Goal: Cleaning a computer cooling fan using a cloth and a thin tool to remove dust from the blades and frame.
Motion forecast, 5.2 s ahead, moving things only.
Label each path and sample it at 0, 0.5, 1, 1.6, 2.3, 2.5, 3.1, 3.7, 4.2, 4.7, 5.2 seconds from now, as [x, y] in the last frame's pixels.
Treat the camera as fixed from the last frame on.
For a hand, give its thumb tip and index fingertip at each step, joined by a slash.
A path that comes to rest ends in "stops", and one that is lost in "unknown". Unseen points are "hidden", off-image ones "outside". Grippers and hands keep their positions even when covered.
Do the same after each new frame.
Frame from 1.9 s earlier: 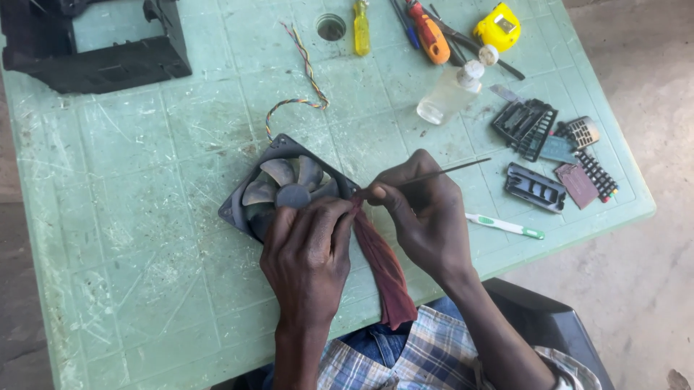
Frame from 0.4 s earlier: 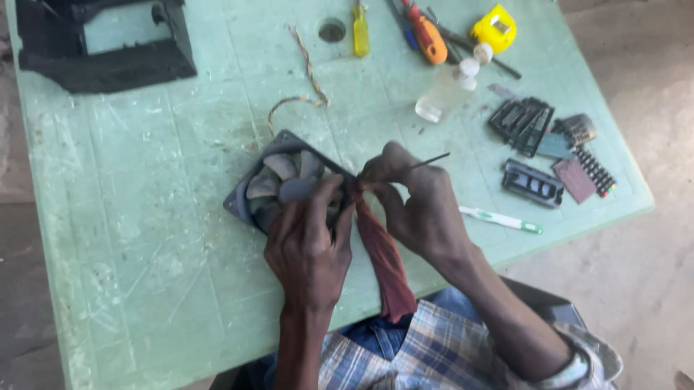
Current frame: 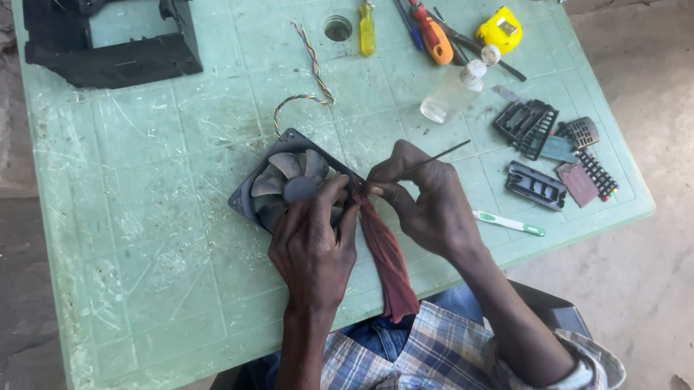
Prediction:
maroon cloth: [388, 260] [387, 259] [388, 261] [387, 260] [389, 274] [386, 264] [389, 263] [386, 262] [390, 267] [390, 260] [390, 260]
thin metal rod tool: [421, 164] [405, 141] [410, 146] [427, 175] [419, 204] [455, 174] [436, 187] [421, 173] [428, 191] [444, 193] [450, 157]
left hand: [359, 197]/[345, 175] [359, 196]/[350, 182] [359, 196]/[354, 186] [360, 193]/[354, 179] [360, 195]/[351, 178] [357, 195]/[347, 178] [359, 198]/[360, 190] [358, 200]/[355, 189] [360, 196]/[348, 180] stops
right hand: [369, 184]/[370, 189] [367, 176]/[364, 170] [366, 176]/[368, 174] [377, 183]/[379, 190] [378, 192]/[376, 203] [418, 178]/[426, 181] [384, 193]/[397, 193] [370, 188]/[372, 191] [380, 187]/[381, 195] [404, 193]/[412, 194] [409, 165]/[419, 164]

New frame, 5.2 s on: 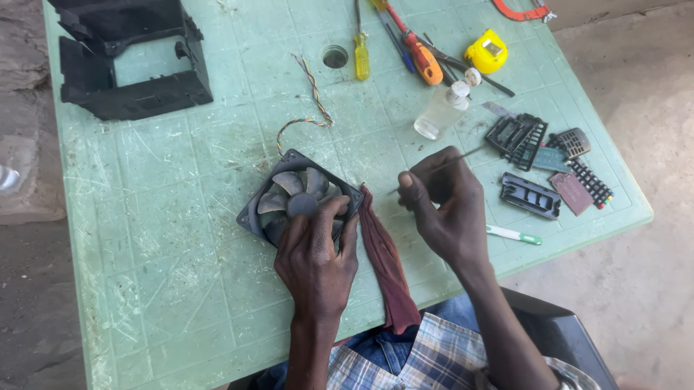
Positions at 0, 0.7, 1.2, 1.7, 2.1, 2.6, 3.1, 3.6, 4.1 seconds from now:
black computer cooling fan: [303, 205] [302, 208] [300, 216] [300, 216] [300, 216] [300, 216] [298, 213] [296, 223] [298, 227]
maroon cloth: [387, 268] [389, 275] [400, 283] [402, 305] [364, 366] [319, 319] [308, 314] [295, 328] [311, 339]
thin metal rod tool: [438, 169] [394, 207] [455, 221] [450, 241] [382, 312] [363, 238] [350, 187] [353, 189] hidden
left hand: [356, 209]/[346, 196] [328, 227]/[293, 205] [176, 316]/[171, 275] [232, 319]/[182, 285] [344, 323]/[328, 308] [245, 221]/[240, 221] [241, 214]/[236, 215] [184, 233]/[186, 235] [262, 247]/[251, 256]
right hand: [400, 177]/[410, 176] [375, 206]/[368, 192] [415, 204]/[420, 210] [412, 241]/[417, 244] [344, 329]/[337, 320] [326, 189]/[339, 155] [321, 181]/[320, 164] [328, 183]/[322, 168] [407, 179]/[367, 155]

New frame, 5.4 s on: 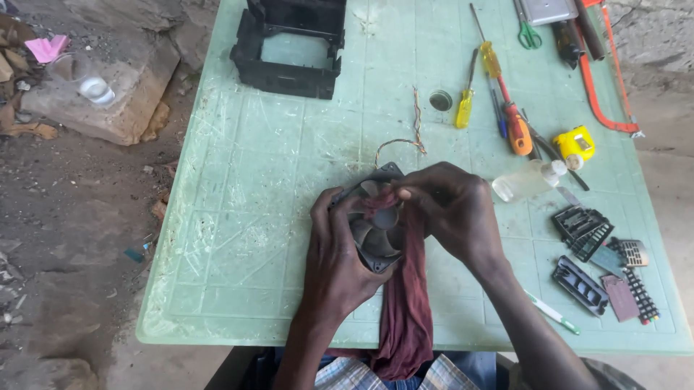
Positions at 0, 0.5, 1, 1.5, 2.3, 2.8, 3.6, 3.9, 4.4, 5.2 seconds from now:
black computer cooling fan: [382, 218] [380, 213] [378, 210] [379, 210] [375, 215] [384, 214] [378, 215] [379, 216] [379, 215] [331, 224]
maroon cloth: [407, 292] [408, 291] [408, 294] [408, 292] [408, 301] [415, 297] [413, 306] [421, 314] [438, 317] [447, 331]
left hand: [392, 265]/[358, 196] [396, 222]/[367, 209] [392, 218]/[368, 210] [393, 217]/[369, 210] [390, 222]/[370, 212] [388, 220]/[373, 207] [389, 220]/[368, 212] [398, 228]/[359, 213] [392, 181]/[359, 184] [318, 246]/[299, 223]
right hand: [397, 188]/[396, 185] [401, 208]/[393, 197] [388, 200]/[386, 199] [386, 184]/[376, 180] [381, 187]/[375, 190] [401, 192]/[392, 192] [405, 197]/[400, 201] [495, 231]/[479, 222] [467, 232]/[459, 227] [363, 220]/[369, 208]

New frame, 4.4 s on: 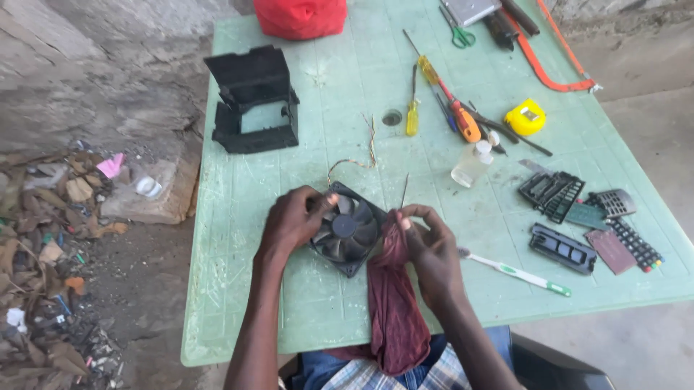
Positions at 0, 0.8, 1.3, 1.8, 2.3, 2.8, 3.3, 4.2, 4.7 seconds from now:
black computer cooling fan: [344, 226] [295, 241] [295, 228] [301, 233] [311, 228] [310, 230] [312, 232] [324, 238] [320, 229]
maroon cloth: [394, 298] [398, 307] [385, 298] [300, 229] [393, 292] [394, 294] [321, 223] [398, 301] [378, 306]
left hand: [339, 197]/[324, 206] [284, 260]/[268, 246] [284, 244]/[271, 223] [290, 242]/[276, 224] [313, 233]/[287, 220] [294, 238]/[285, 215] [296, 243]/[284, 208] [307, 245]/[299, 209] [313, 229]/[299, 207]
right hand: [400, 221]/[397, 219] [311, 232]/[310, 222] [281, 266]/[301, 229] [329, 256]/[313, 243] [317, 267]/[298, 231] [331, 273]/[303, 235] [337, 247]/[331, 243] [394, 242]/[403, 227] [325, 218]/[327, 214]

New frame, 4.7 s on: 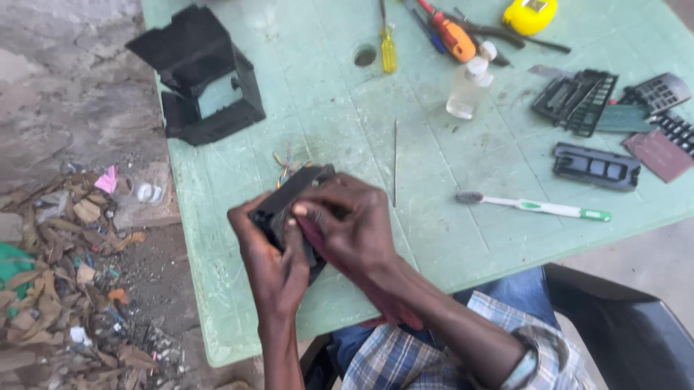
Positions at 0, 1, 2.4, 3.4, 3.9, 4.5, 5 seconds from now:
black computer cooling fan: [295, 217] [320, 216] [297, 229] [277, 234] [278, 237] [283, 237] [284, 240]
maroon cloth: [374, 292] [381, 283] [397, 285] [398, 299] [369, 316] [352, 289] [361, 306]
left hand: [287, 219]/[263, 198] [306, 209]/[296, 180] [275, 233]/[245, 206] [279, 234]/[250, 224] [274, 236]/[249, 220] [281, 227]/[259, 214] [277, 225]/[258, 211]
right hand: [290, 207]/[292, 202] [317, 195]/[313, 191] [374, 199]/[365, 197] [277, 215]/[278, 209] [272, 224]/[280, 227] [288, 217]/[288, 207] [287, 207]/[293, 202]

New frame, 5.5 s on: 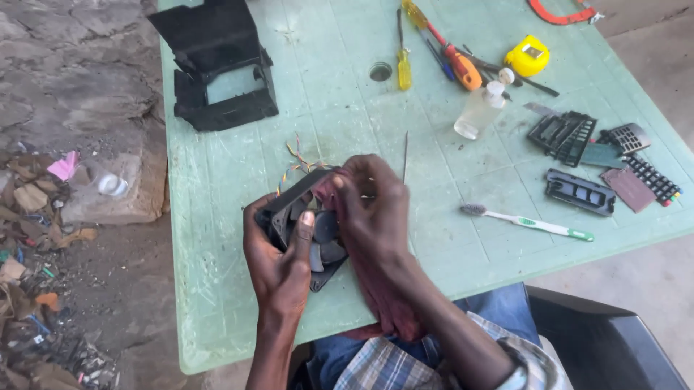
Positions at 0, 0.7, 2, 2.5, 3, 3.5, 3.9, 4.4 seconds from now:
black computer cooling fan: [310, 226] [312, 223] [323, 212] [332, 218] [346, 222] [327, 216] [323, 220] [326, 228]
maroon cloth: [380, 292] [393, 295] [427, 296] [444, 311] [415, 321] [410, 299] [428, 293] [393, 301]
left hand: [302, 213]/[284, 198] [314, 219]/[288, 204] [309, 214]/[294, 195] [321, 221]/[302, 203] [341, 214]/[317, 197] [294, 211]/[292, 192] [288, 214]/[297, 197] [279, 215]/[300, 202]
right hand: [336, 175]/[341, 171] [329, 213]/[327, 210] [318, 215]/[317, 203] [342, 258]/[328, 227] [356, 236]/[347, 224] [359, 222]/[359, 196] [329, 231]/[316, 234] [342, 209]/[362, 196]

